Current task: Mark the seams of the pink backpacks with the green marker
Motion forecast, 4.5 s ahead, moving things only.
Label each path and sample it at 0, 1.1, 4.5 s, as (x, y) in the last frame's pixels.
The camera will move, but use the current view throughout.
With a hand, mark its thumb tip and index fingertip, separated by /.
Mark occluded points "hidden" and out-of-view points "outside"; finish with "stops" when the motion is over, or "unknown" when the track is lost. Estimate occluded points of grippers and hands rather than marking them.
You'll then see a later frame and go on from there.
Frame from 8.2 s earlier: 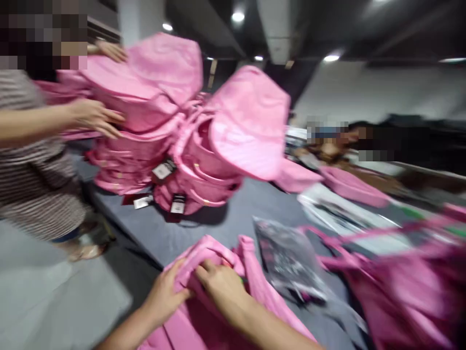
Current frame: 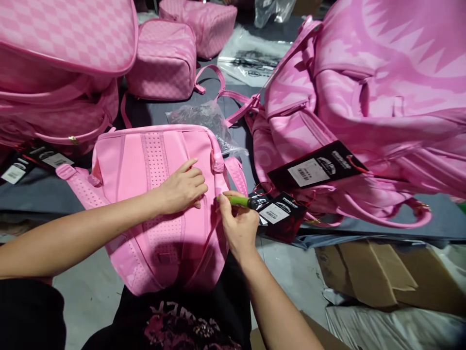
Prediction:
pink patterned backpack: (162, 206) (157, 201) (174, 230)
green marker: (239, 200) (225, 200) hidden
left hand: (205, 201)/(199, 192) (206, 203)/(196, 195) (175, 195)/(185, 162)
right hand: (222, 197)/(221, 198) (211, 197)/(209, 195) unknown

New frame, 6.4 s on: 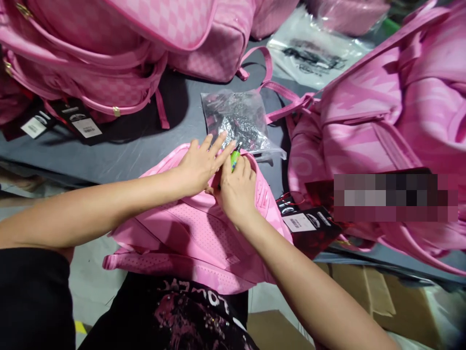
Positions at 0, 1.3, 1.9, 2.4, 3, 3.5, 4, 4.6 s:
pink patterned backpack: (200, 224) (205, 222) (206, 221) (205, 222) (203, 223) (207, 227) (209, 229) (213, 225)
green marker: (234, 159) (253, 200) (230, 198) (230, 198) (227, 202) (228, 202) (228, 204) (215, 201)
left hand: (209, 185)/(233, 144) (208, 178)/(232, 147) (208, 176)/(231, 148) (206, 175)/(231, 148) (207, 175)/(230, 148) (207, 179)/(230, 148) (198, 188)/(228, 147) (187, 181)/(215, 141)
right hand: (214, 184)/(228, 152) (241, 198)/(234, 185) (222, 200)/(209, 195) (221, 201)/(211, 199) (220, 201)/(210, 199) (219, 202)/(208, 199) (221, 204)/(212, 196) (207, 203)/(197, 197)

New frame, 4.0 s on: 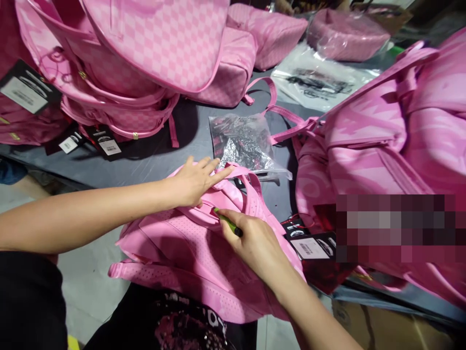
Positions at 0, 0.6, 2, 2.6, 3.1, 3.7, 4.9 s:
pink patterned backpack: (210, 245) (214, 242) (214, 243) (218, 243) (223, 242) (217, 241) (214, 237)
green marker: (229, 222) (216, 218) (207, 214) (206, 214) (204, 216) (195, 211) (193, 206)
left hand: (200, 203)/(229, 167) (191, 196)/(218, 161) (188, 193)/(219, 160) (189, 188)/(219, 162) (184, 185)/(215, 156) (183, 184)/(209, 158) (184, 183)/(206, 160)
right hand: (222, 221)/(214, 212) (208, 219)/(199, 213) (201, 214)/(194, 200) (202, 215)/(195, 200) (199, 217)/(193, 204) (190, 211)/(187, 196) (191, 207)/(184, 196)

